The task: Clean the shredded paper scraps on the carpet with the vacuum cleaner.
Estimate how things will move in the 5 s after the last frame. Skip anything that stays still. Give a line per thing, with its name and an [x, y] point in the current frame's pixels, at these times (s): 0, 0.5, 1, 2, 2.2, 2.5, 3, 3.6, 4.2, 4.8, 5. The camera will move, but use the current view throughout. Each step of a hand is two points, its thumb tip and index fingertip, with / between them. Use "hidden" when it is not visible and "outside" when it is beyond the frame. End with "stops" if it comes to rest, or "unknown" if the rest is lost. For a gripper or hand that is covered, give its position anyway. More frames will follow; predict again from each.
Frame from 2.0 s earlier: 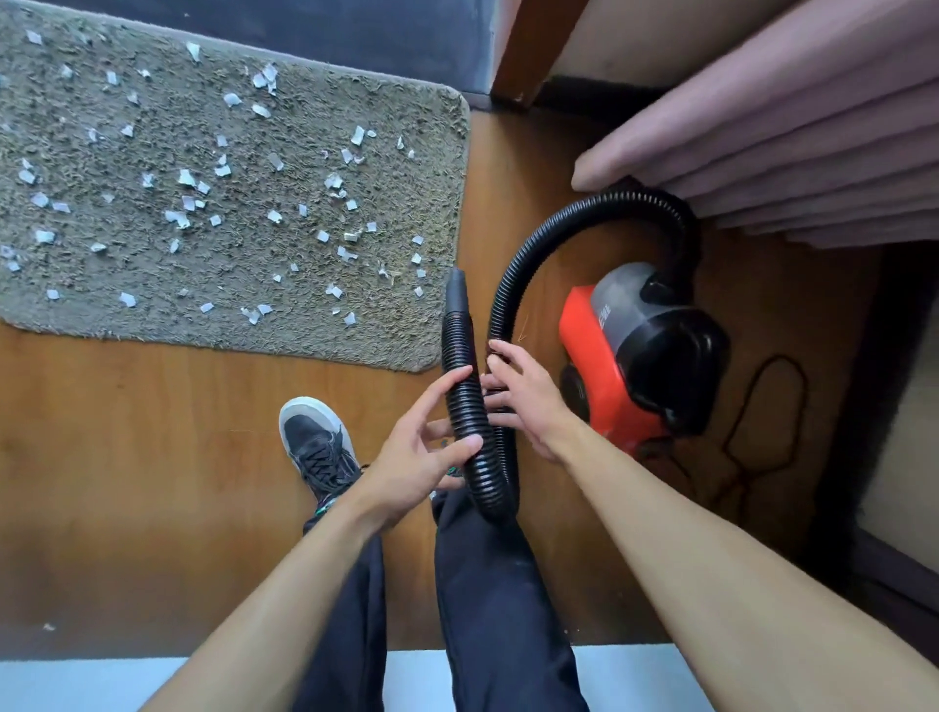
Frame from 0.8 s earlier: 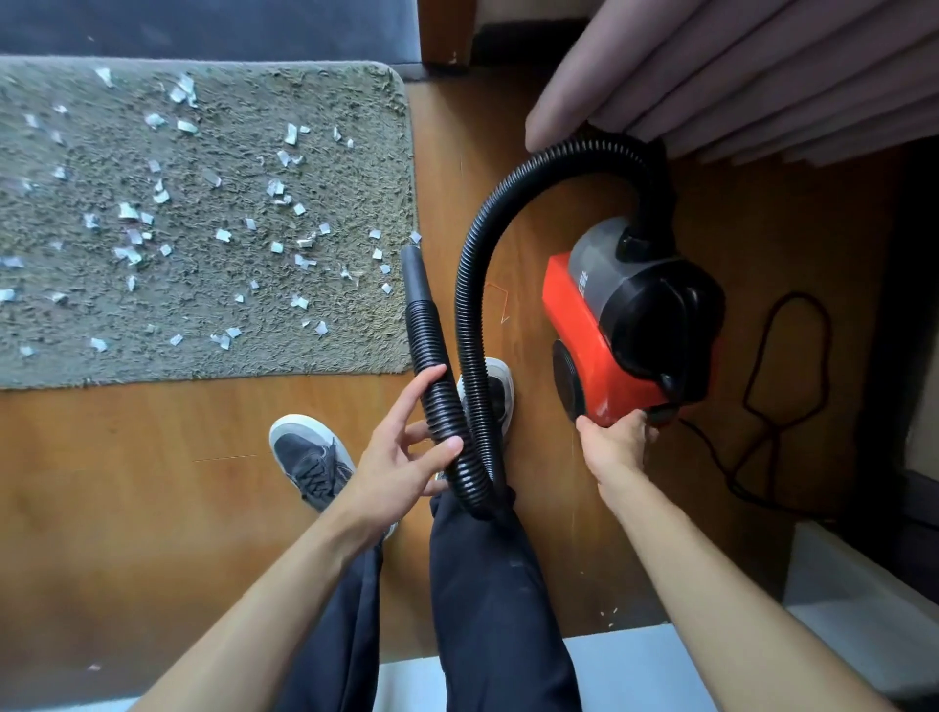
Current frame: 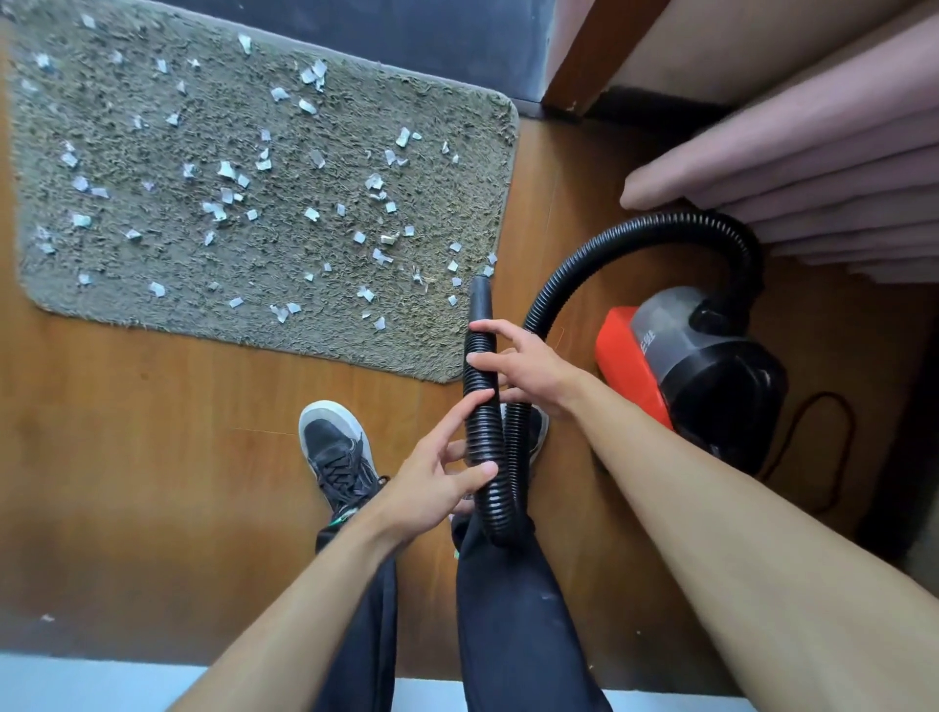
black ribbed vacuum hose: [486, 437] [479, 414] [471, 402] [436, 419] [435, 405] [429, 391] [468, 404] [461, 393] [443, 416] [412, 411] [428, 408]
left hand: [494, 465]/[498, 388] [488, 437]/[490, 368] [478, 421]/[480, 353] [441, 445]/[442, 376] [440, 431]/[441, 361] [433, 413]/[437, 345] [470, 424]/[480, 357] [464, 414]/[474, 348] [445, 442]/[448, 373] [416, 433]/[414, 366] [429, 431]/[433, 362]
right hand: [468, 361]/[466, 330] [468, 342]/[468, 311] [463, 328]/[463, 297] [428, 350]/[429, 317] [426, 335]/[425, 301] [424, 318]/[424, 284] [469, 335]/[471, 304] [462, 323]/[465, 292] [433, 346]/[430, 315] [399, 340]/[392, 309] [424, 334]/[420, 304]

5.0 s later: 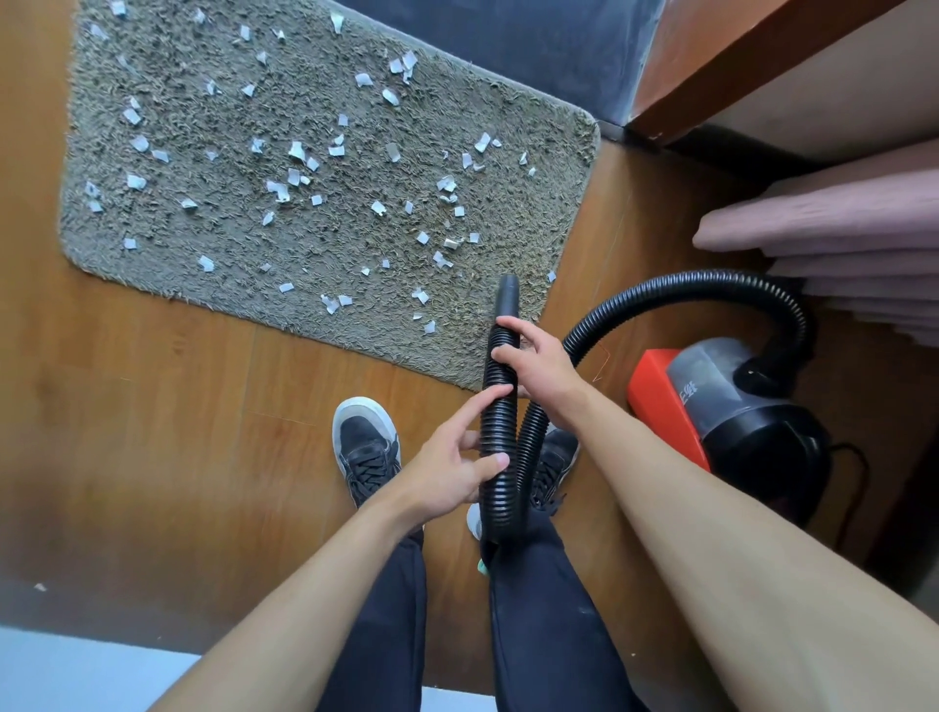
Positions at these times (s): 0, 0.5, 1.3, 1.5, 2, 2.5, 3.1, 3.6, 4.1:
black ribbed vacuum hose: [499, 429] [543, 415] [480, 425] [474, 442] [447, 472] [413, 459] [443, 475] [437, 465] [429, 453]
left hand: [506, 456]/[514, 385] [554, 437]/[574, 374] [492, 452]/[491, 384] [485, 471]/[480, 400] [460, 504]/[446, 432] [417, 484]/[414, 413] [447, 506]/[451, 432] [439, 492]/[448, 421] [429, 480]/[437, 410]
right hand: [497, 352]/[493, 319] [549, 342]/[554, 310] [465, 351]/[460, 318] [454, 369]/[446, 336] [420, 405]/[408, 373] [400, 381]/[392, 347] [438, 400]/[433, 368] [433, 391]/[429, 358] [425, 379]/[426, 349]

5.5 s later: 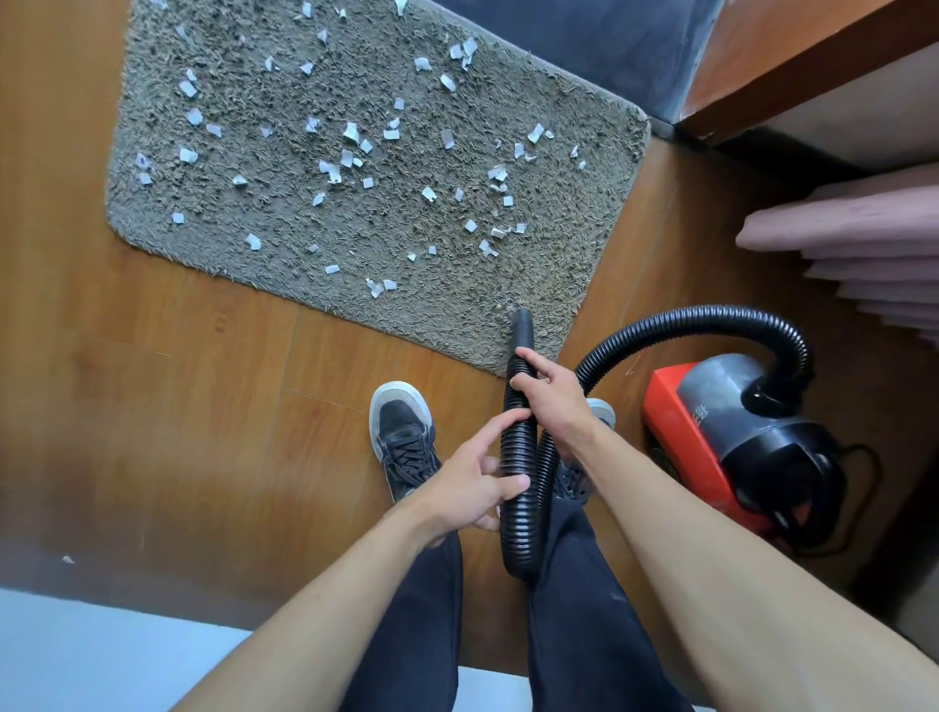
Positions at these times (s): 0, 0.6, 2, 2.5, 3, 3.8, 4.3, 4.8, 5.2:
black ribbed vacuum hose: [518, 452] [481, 440] [467, 409] [488, 393] [485, 381] [518, 370] [512, 353] [511, 340] [507, 328]
left hand: [528, 477]/[538, 408] [487, 464]/[494, 396] [468, 433]/[480, 364] [496, 410]/[505, 342] [497, 395]/[497, 331] [528, 386]/[544, 315] [523, 366]/[534, 299] [522, 351]/[532, 284] [517, 341]/[523, 275]
right hand: [515, 379]/[513, 347] [470, 364]/[467, 329] [464, 337]/[466, 306] [483, 321]/[476, 289] [473, 307]/[461, 275] [517, 299]/[510, 269] [508, 279]/[500, 246] [508, 269]/[501, 235] [498, 256]/[488, 223]

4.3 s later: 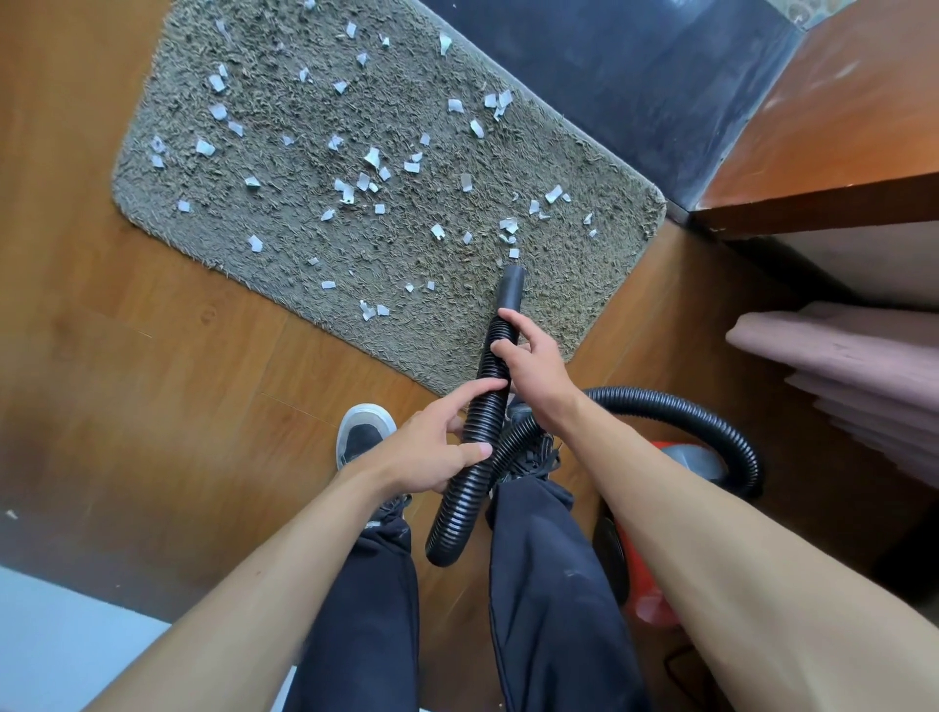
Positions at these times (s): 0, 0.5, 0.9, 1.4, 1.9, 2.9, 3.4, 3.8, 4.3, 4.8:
black ribbed vacuum hose: [481, 423] [483, 410] [481, 398] [495, 373] [506, 348] [503, 364] [542, 334] [565, 355] [570, 372] [522, 343]
left hand: [488, 442]/[511, 380] [490, 429]/[512, 366] [486, 418]/[505, 355] [501, 386]/[521, 325] [512, 359]/[533, 299] [510, 382]/[527, 318] [554, 349]/[577, 288] [580, 371]/[605, 309] [582, 390]/[609, 332] [534, 358]/[551, 295]
right hand: [493, 345]/[493, 309] [496, 335]/[496, 299] [488, 322]/[485, 285] [502, 295]/[501, 261] [517, 268]/[517, 235] [508, 284]/[505, 251] [556, 258]/[555, 227] [583, 283]/[581, 251] [583, 305]/[587, 275] [526, 266]/[527, 233]

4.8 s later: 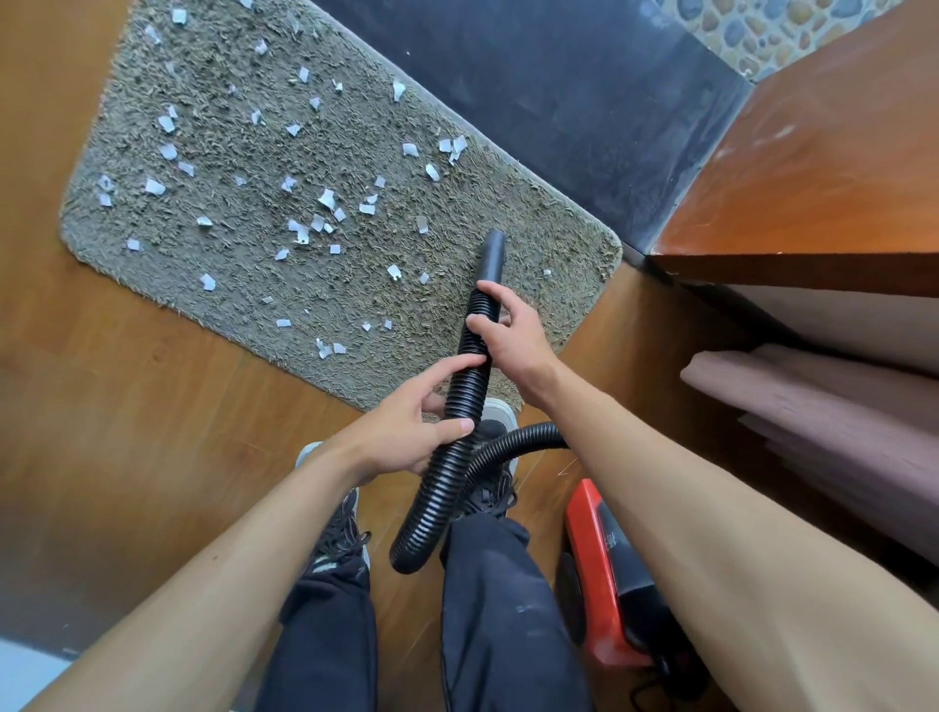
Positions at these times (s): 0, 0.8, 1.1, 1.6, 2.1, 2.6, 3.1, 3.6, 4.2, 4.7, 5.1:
black ribbed vacuum hose: [464, 399] [516, 421] [496, 432] [461, 457] [357, 492] [315, 500] [290, 502] [292, 535] [257, 522] [269, 520] [272, 513]
left hand: [470, 419]/[488, 355] [520, 444]/[548, 386] [500, 455]/[531, 394] [466, 484]/[489, 420] [353, 523]/[362, 453] [299, 535]/[310, 462] [271, 537]/[286, 464] [270, 577]/[287, 500] [237, 561]/[247, 487] [248, 560]/[261, 487] [248, 554]/[263, 477]
right hand: [471, 318]/[475, 283] [536, 353]/[545, 320] [513, 356]/[518, 323] [473, 379]/[475, 345] [360, 409]/[367, 370] [321, 420]/[329, 383] [299, 419]/[307, 383] [309, 454]/[316, 418] [263, 441]/[269, 403] [284, 439]/[288, 402] [286, 432]/[290, 395]

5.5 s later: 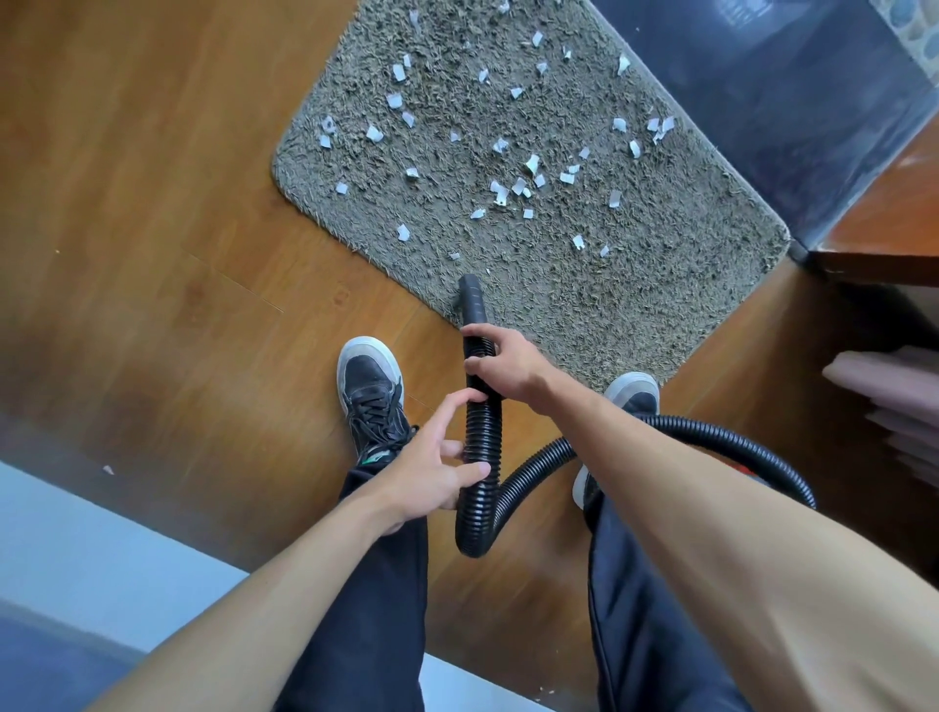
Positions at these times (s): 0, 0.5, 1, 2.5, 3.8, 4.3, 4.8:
black ribbed vacuum hose: [483, 435] [487, 430] [460, 422] [490, 355] [516, 341] [492, 361] [492, 338]
left hand: [489, 465]/[494, 399] [495, 467]/[499, 393] [469, 455]/[467, 382] [498, 380]/[498, 313] [523, 368]/[533, 302] [500, 388]/[503, 323] [500, 362]/[502, 299]
right hand: [468, 363]/[458, 328] [480, 360]/[473, 326] [441, 347]/[443, 312] [492, 277]/[492, 246] [526, 267]/[528, 234] [496, 285]/[497, 253] [494, 258]/[495, 226]

